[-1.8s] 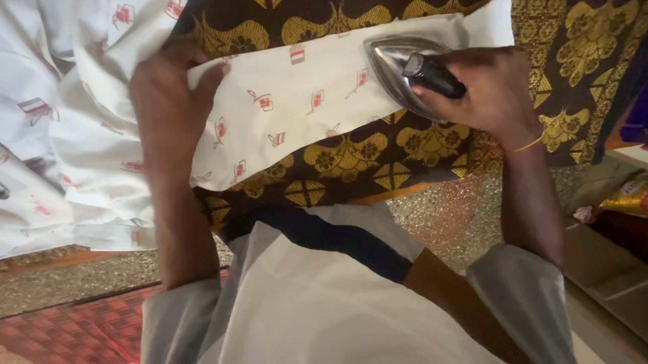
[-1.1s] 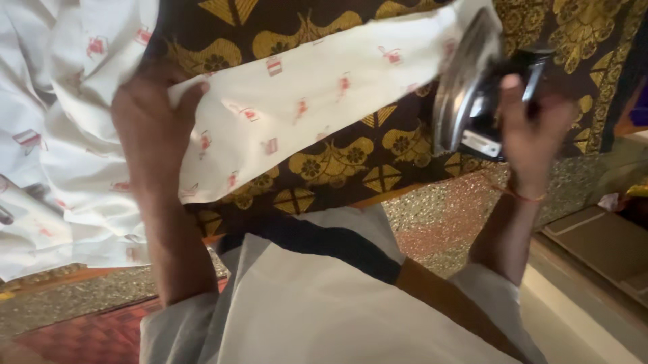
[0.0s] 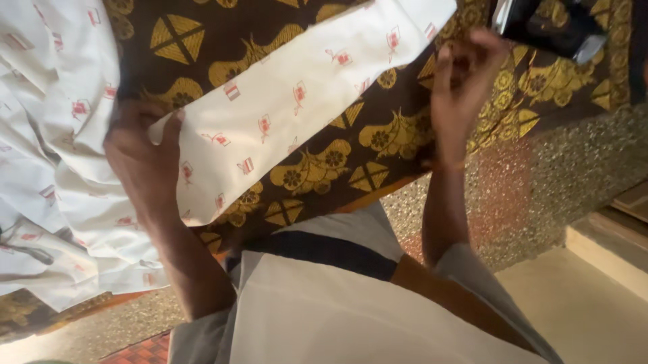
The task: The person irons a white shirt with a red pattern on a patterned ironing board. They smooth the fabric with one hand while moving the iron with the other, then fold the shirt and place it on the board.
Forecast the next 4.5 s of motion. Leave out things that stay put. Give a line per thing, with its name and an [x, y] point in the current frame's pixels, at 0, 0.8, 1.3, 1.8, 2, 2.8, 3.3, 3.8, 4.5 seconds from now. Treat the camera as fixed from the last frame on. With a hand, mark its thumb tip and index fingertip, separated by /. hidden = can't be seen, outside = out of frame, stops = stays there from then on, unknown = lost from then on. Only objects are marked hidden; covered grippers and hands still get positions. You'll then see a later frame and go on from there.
white shirt with red pattern: [106, 172] [106, 174] [106, 180] [127, 183] [122, 182] stops
left hand: [179, 120]/[162, 117] [171, 115]/[161, 123] [168, 116]/[160, 119] [307, 147]/[289, 100] [303, 152]/[285, 99] [279, 120]/[256, 82] [319, 106]/[319, 63] [350, 52]/[357, 10] [365, 32]/[358, 18]
right hand: [445, 52]/[473, 37] [465, 18]/[480, 7] [451, 25]/outside [375, 71]/[386, 16] [383, 61]/[402, 5] [280, 128]/[273, 80] [466, 84]/[481, 84] [420, 43]/[406, 12] [406, 27]/outside

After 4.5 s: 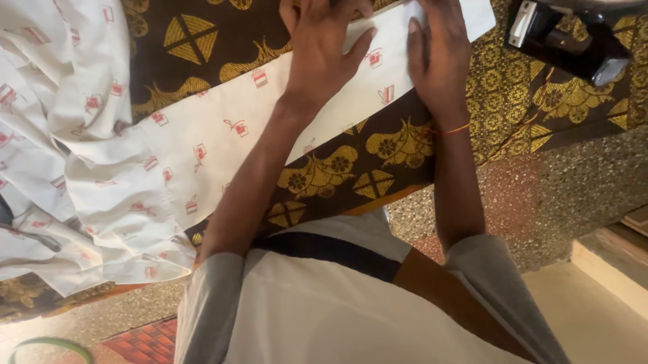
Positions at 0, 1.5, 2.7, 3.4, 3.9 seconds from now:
black and chrome clothes iron: [569, 36] [569, 36] [611, 6] [453, 63] [458, 43]
left hand: [372, 27]/[364, 13] [382, 54]/[394, 7] [400, 78]/[390, 1] [395, 63]/outside [450, 79]/[477, 69]
right hand: [416, 22]/outside [423, 19]/outside outside [463, 70]/[471, 85] outside

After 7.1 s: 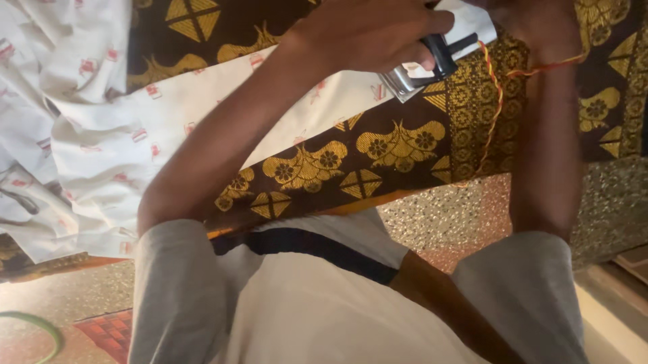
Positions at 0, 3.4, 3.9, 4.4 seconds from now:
black and chrome clothes iron: [410, 56] [379, 29] [395, 21] [390, 28]
left hand: [434, 67]/[433, 32] [388, 18]/[372, 10] [420, 4]/[401, 9] [202, 75]/[195, 65]

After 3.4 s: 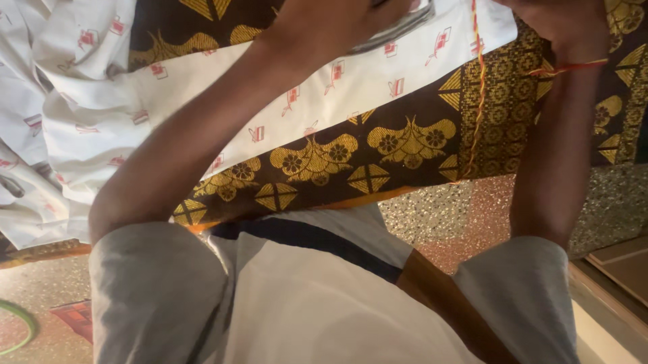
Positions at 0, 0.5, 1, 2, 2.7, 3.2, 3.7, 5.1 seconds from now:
black and chrome clothes iron: [390, 22] [405, 15] [399, 22] [415, 41] [392, 45] [387, 53] [346, 75] [276, 79]
white shirt with red pattern: [119, 123] [119, 123] [119, 123] [120, 171] [157, 155] [142, 164] [137, 174] hidden
left hand: [399, 12]/[383, 1] outside/[410, 3] [196, 55]/[189, 44] [166, 128]/[147, 120] [184, 109]/[165, 98] [180, 107]/[163, 99] [176, 105]/[169, 95] unknown

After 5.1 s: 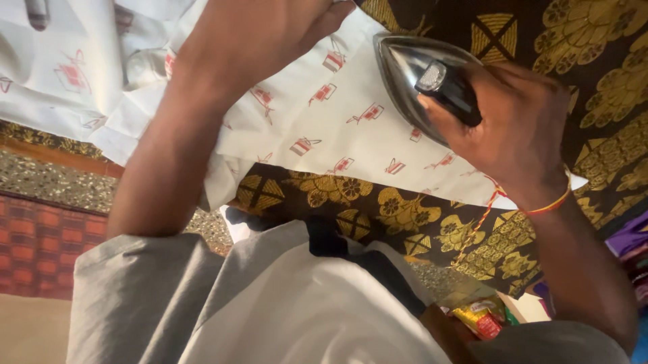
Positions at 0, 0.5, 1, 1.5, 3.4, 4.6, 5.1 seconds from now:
black and chrome clothes iron: [437, 89] [434, 81] [413, 68] [403, 90] [383, 103] [370, 120] [374, 101]
right hand: [427, 100]/[452, 77] [426, 86]/[449, 71] [408, 73]/[445, 69] [399, 104]/[423, 77] [381, 147]/[415, 110] [375, 177]/[389, 148] [388, 154]/[395, 128]

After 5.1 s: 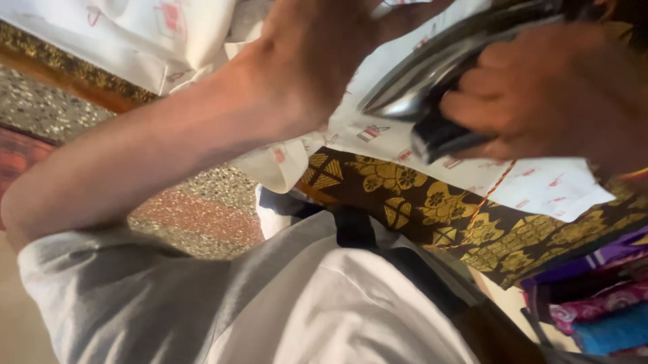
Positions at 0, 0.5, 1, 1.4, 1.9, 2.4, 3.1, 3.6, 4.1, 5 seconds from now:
black and chrome clothes iron: [456, 76] [464, 68] [513, 71] [499, 84] [505, 72] [521, 109] [489, 88] [489, 88] [540, 176] [511, 181]
left hand: [353, 65]/[436, 4] [308, 87]/outside [307, 78]/outside [375, 95]/outside [337, 102]/outside [330, 92]/outside [373, 74]/outside [384, 67]/outside [386, 73]/[433, 2] [460, 160]/[504, 113]
right hand: [455, 139]/[474, 111] [453, 129]/[492, 95] [507, 134]/[540, 107] [475, 122]/[516, 94] [476, 105]/[514, 82] [508, 138]/[532, 107] [468, 122]/[491, 85] [469, 110]/[495, 79] [542, 171]/[563, 161] [536, 172]/[516, 192]

